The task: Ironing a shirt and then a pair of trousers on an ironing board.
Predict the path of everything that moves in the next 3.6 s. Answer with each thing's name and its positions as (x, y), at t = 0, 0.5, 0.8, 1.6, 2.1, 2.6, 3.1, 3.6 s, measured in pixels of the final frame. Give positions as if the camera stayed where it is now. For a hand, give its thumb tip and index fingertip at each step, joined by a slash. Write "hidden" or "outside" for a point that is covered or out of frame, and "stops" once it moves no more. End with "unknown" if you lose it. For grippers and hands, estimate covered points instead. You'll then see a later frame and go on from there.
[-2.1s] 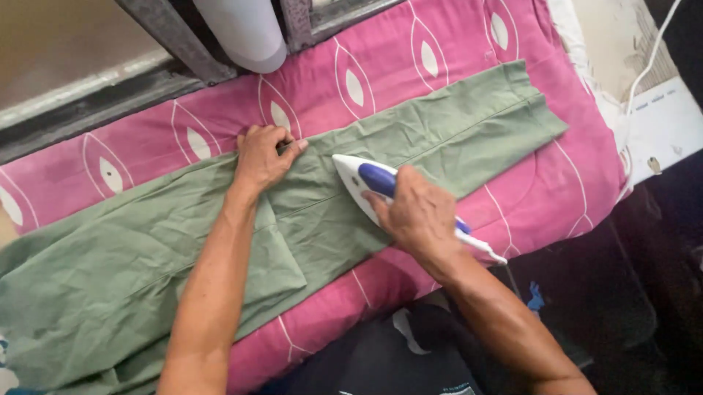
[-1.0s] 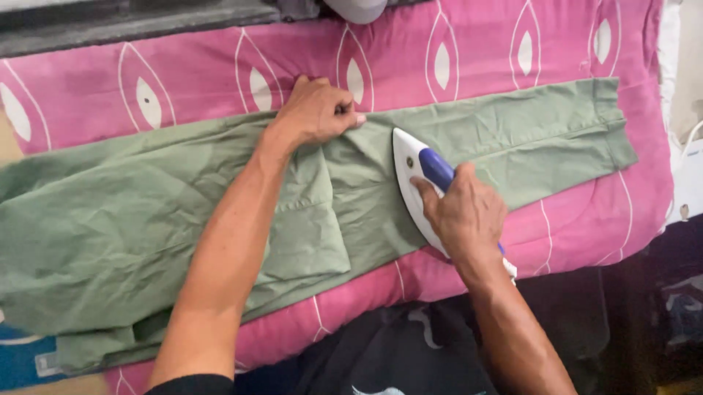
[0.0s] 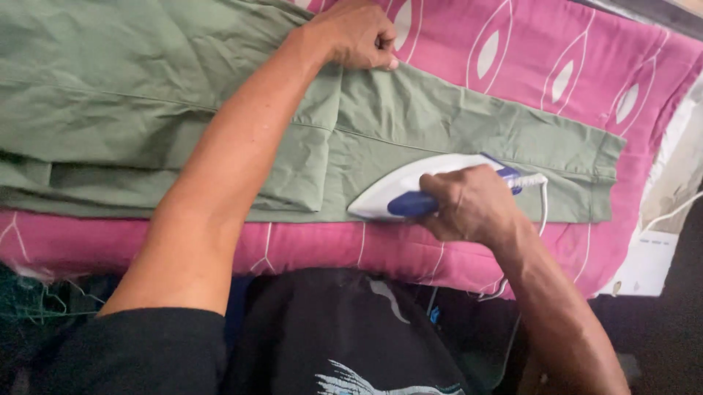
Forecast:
white and purple iron: (428, 191) (445, 195) (446, 130) (583, 171) (623, 211) (635, 169) (596, 125) (681, 147)
left hand: (391, 68)/(379, 57) (382, 53)/(372, 41) (392, 37)/(382, 31) (404, 26)/(387, 18) (467, 185)/(493, 129) (506, 236)/(543, 185) (514, 260)/(543, 209) (543, 226)/(540, 208)
right hand: (423, 213)/(442, 196) (428, 217)/(453, 202) (425, 119)/(464, 126) (585, 147)/(608, 169) (614, 186)/(637, 199) (630, 178)/(654, 159) (594, 140)/(619, 119) (656, 151)/(688, 145)

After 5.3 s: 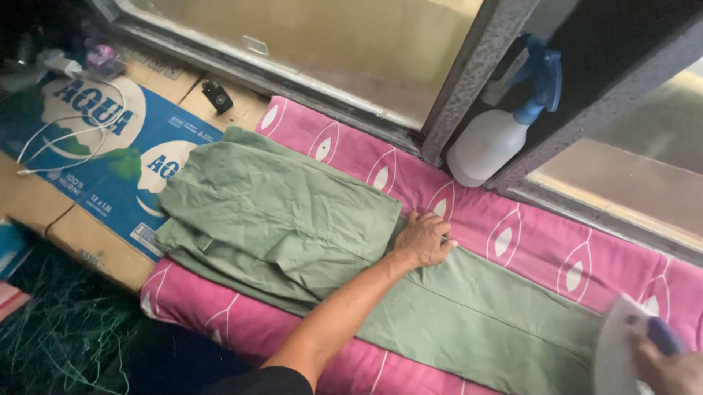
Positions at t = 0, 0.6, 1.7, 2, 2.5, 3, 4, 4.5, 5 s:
white and purple iron: (637, 351) (673, 374) (529, 342) (504, 309) (487, 367) (526, 387) hidden hidden hidden
left hand: (455, 246)/(445, 238) (454, 255)/(447, 246) (444, 255)/(429, 249) (435, 247)/(420, 244) (439, 248)/(424, 244) (438, 243)/(424, 240) (437, 333)/(446, 303) (441, 310)/(457, 289) (449, 332)/(436, 272)
right hand: (609, 330)/(634, 349) (661, 353)/(702, 384) (518, 348)/(542, 334) (478, 305)/(508, 303) (473, 376)/(489, 358) outside/(526, 394) unknown

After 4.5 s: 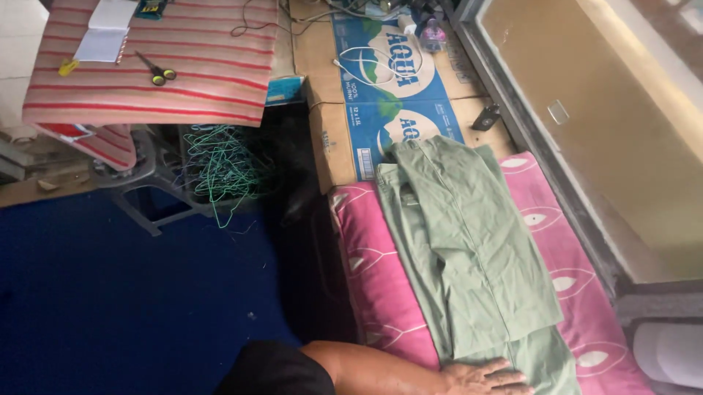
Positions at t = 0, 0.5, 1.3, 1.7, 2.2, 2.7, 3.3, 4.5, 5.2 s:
left hand: (490, 388)/(522, 391) outside/(538, 365) (591, 394)/(581, 376) (570, 394)/(564, 378) outside/(555, 390) outside outside outside outside

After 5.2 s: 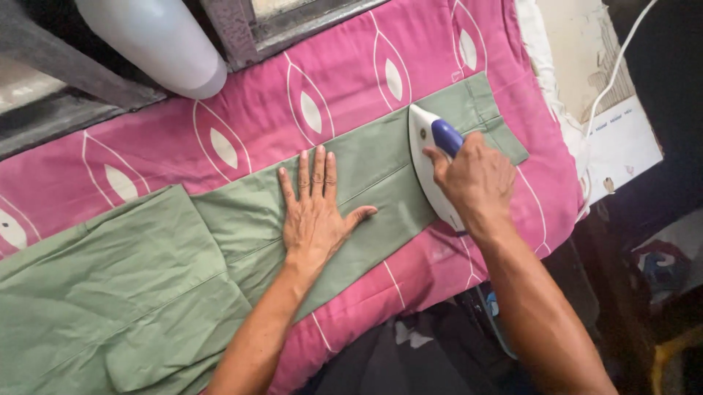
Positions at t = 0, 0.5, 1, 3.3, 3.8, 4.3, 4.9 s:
white and purple iron: (442, 162) (506, 127) (432, 200) (293, 238) (199, 332) (195, 345) (232, 304)
green trousers: (220, 269) (220, 269) (220, 269) hidden hidden (181, 254) (167, 260)
left hand: (375, 207)/(325, 149) (369, 196)/(322, 149) (356, 189)/(324, 153) unknown
right hand: (428, 149)/(469, 149) (483, 116)/(521, 122) (411, 187)/(450, 183) (280, 255)/(299, 221) (199, 352)/(200, 312) (195, 365)/(189, 323) (223, 327)/(218, 284)

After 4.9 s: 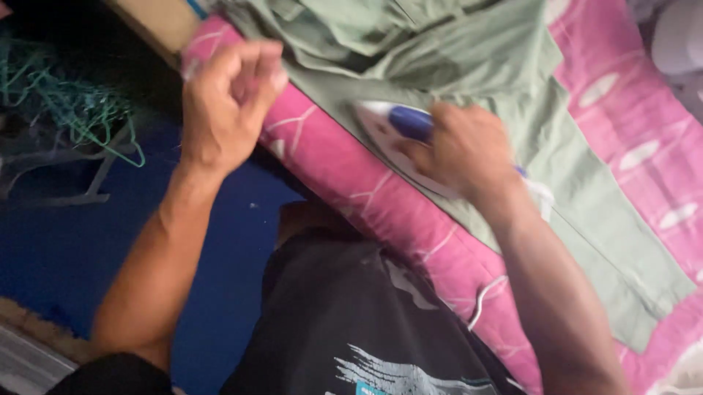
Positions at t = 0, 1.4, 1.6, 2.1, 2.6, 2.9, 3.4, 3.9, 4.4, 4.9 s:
white and purple iron: (423, 148) (426, 196) (496, 209) (465, 133) (330, 75) (339, 73) (460, 108) (473, 104) (422, 107) (436, 126)
green trousers: (489, 82) (477, 114) (443, 36) stops
left hand: (282, 72)/(276, 55) (277, 80)/(271, 100) (275, 80)/(266, 92) (318, 125)/(314, 90) (160, 104)/(190, 94) (166, 120)/(198, 114) (350, 137)/(347, 100) (339, 120)/(336, 92) (294, 94)/(293, 71) (285, 91)/(290, 66)
right hand: (398, 144)/(441, 130) (408, 205)/(453, 192) (469, 198)/(511, 201) (440, 128)/(486, 127) (304, 82)/(351, 68) (317, 79)/(362, 67) (434, 107)/(485, 110) (454, 99)/(499, 96) (406, 110)/(445, 98) (407, 128)/(459, 121)

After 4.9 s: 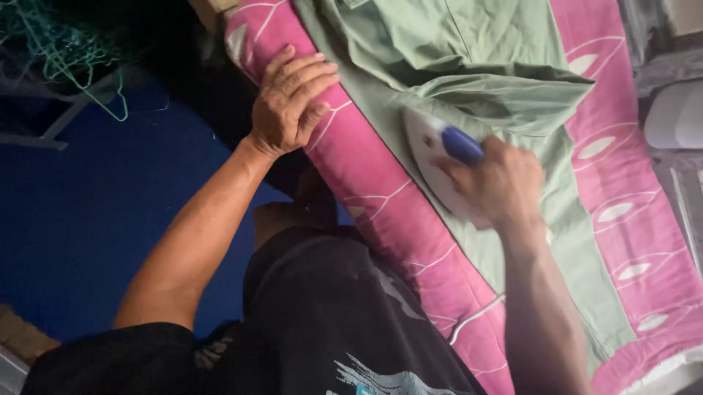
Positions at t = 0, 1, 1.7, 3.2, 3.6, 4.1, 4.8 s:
white and purple iron: (459, 165) (442, 208) (458, 227) (465, 160) (414, 135) (421, 157) (447, 219)
left hand: (328, 100)/(335, 75) (352, 147)/(356, 123) (341, 131)/(349, 117) (343, 127)/(347, 102) (316, 110)/(294, 72) (308, 109)/(291, 75) (359, 142)/(363, 132)
right hand: (433, 162)/(480, 164) (432, 211)/(469, 211) (444, 229)/(480, 232) (445, 160)/(486, 152) (394, 142)/(436, 135) (401, 159)/(443, 153) (431, 228)/(465, 229)

